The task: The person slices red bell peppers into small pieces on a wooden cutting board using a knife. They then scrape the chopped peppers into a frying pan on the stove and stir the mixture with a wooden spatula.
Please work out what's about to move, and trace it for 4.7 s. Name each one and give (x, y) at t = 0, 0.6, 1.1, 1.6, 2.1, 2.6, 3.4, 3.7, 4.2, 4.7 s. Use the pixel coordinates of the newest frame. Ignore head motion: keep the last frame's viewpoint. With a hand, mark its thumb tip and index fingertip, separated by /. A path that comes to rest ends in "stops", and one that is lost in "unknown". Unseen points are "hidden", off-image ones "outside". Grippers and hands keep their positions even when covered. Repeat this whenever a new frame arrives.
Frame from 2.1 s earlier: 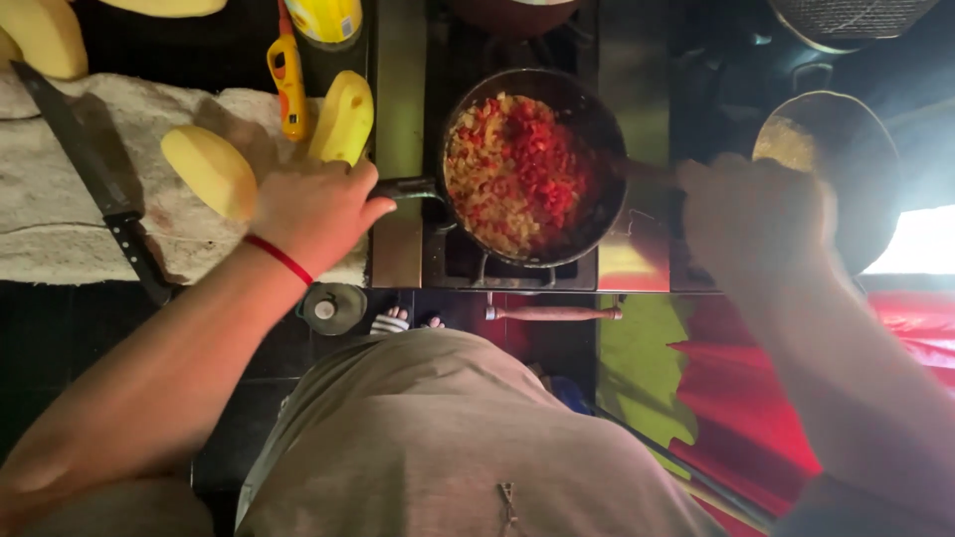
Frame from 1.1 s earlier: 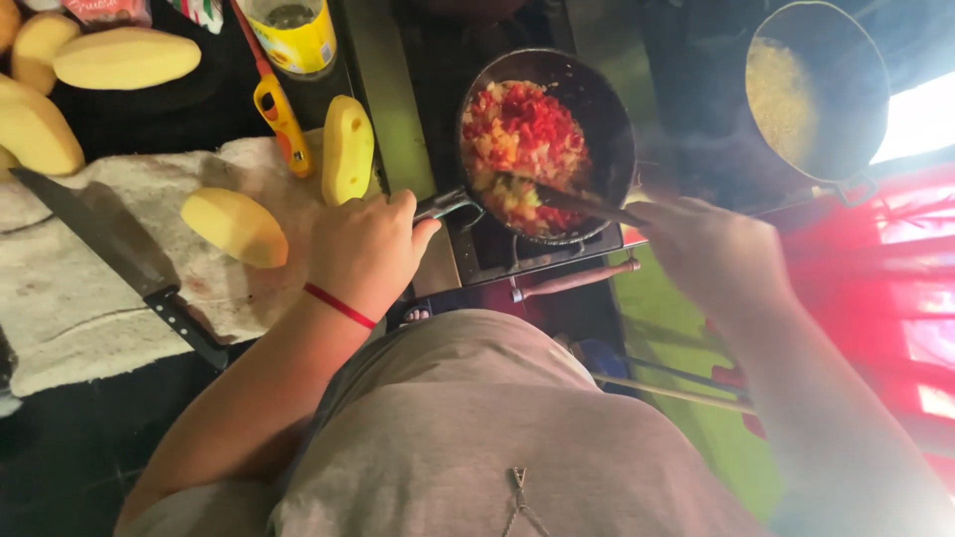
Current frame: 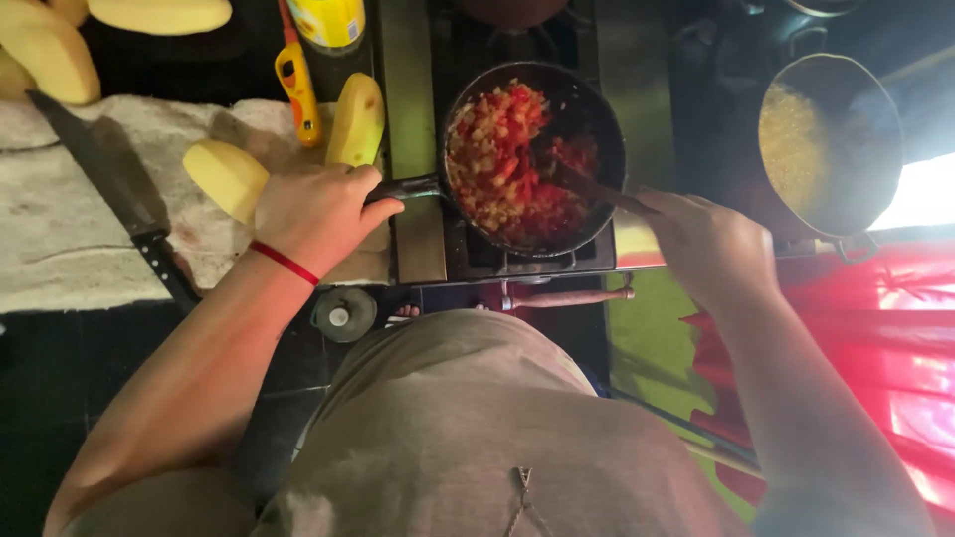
black frying pan with chopped peppers and onions: (533, 160) (536, 155) (530, 169) (529, 143) (535, 142) (538, 140) (548, 145) (548, 149) (539, 152) (536, 165)
wooden spatula: (604, 194) (594, 131) (527, 85) (651, 99) (627, 161) (644, 203) (564, 203) (582, 162) (583, 170) (587, 118)
left hand: (395, 212)/(356, 202) (411, 216)/(366, 218) (390, 180)/(346, 177) (413, 203)/(368, 210) (422, 204)/(375, 220) (434, 203)/(387, 213) (439, 219)/(400, 220) (436, 226)/(396, 231) (426, 234)/(383, 236) (403, 200)/(357, 196)
right hand: (657, 213)/(645, 199) (656, 187)/(642, 163) (598, 50)/(566, 58) (728, 69)/(706, 101) (682, 138)/(676, 153) (685, 187)/(683, 196) (616, 218)/(619, 221) (612, 190)/(620, 191) (632, 195)/(620, 180) (656, 123)/(653, 132)

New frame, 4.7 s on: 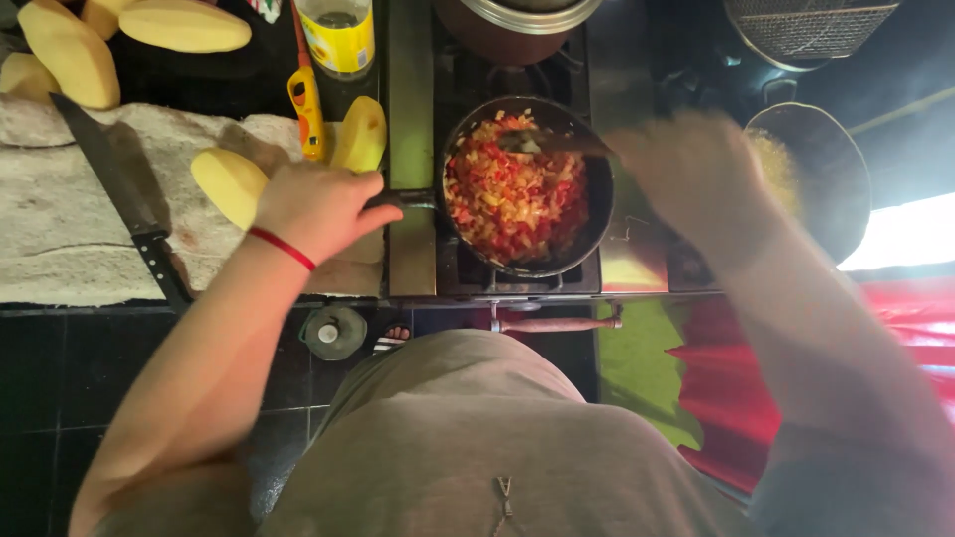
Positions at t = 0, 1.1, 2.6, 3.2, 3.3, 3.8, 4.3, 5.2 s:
wooden spatula: (575, 145) (596, 249) (560, 241) (575, 255) (575, 248) (584, 257) (582, 226) (547, 178)
left hand: (398, 213)/(355, 206) (419, 241)/(374, 241) (416, 236)/(368, 240) (421, 230)/(369, 237) (421, 231)/(368, 237) (419, 231)/(368, 237) stops
right hand: (638, 152)/(635, 160) (634, 245)/(619, 234) (599, 248)/(597, 254) (625, 261)/(618, 274) (629, 261)/(622, 272) (635, 264)/(626, 273) (640, 233)/(639, 231) (600, 207)/(590, 194)

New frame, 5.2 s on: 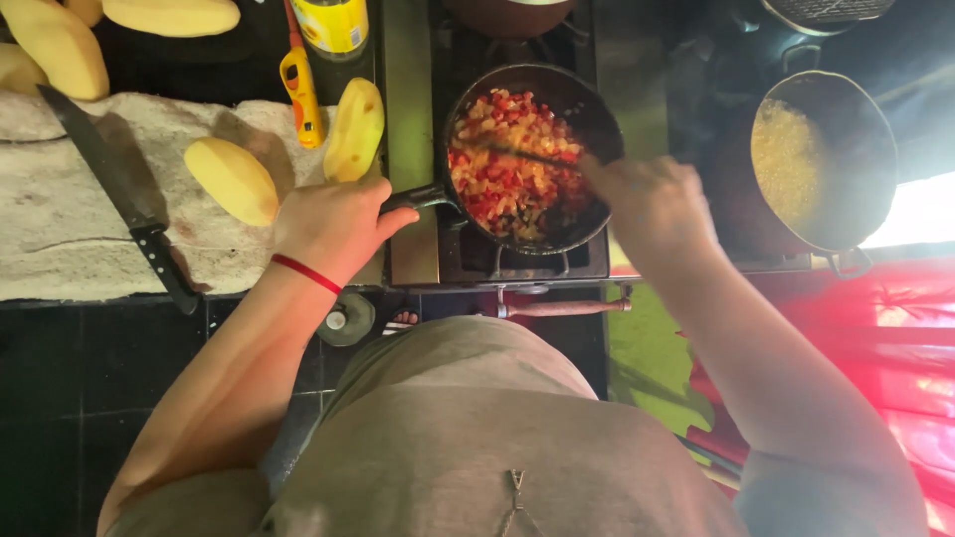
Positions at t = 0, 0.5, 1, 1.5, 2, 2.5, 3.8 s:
black frying pan with chopped peppers and onions: (533, 158) (566, 144) (528, 156) (537, 152) (539, 150) (541, 149) (547, 141)
wooden spatula: (549, 161) (619, 191) (632, 199) (600, 193) (578, 195) (592, 195) (678, 173)
left hand: (409, 218)/(362, 222) (457, 204)/(413, 202) (421, 218)/(373, 222) (419, 213)/(370, 221) (427, 220)/(377, 232) (431, 222)/(380, 233) (426, 181)/(390, 169)
right hand: (605, 191)/(594, 177) (702, 248)/(675, 214) (689, 250)/(691, 227) (647, 244)/(645, 231) (630, 248)/(626, 228) (616, 264)/(631, 249) (685, 251)/(689, 244)

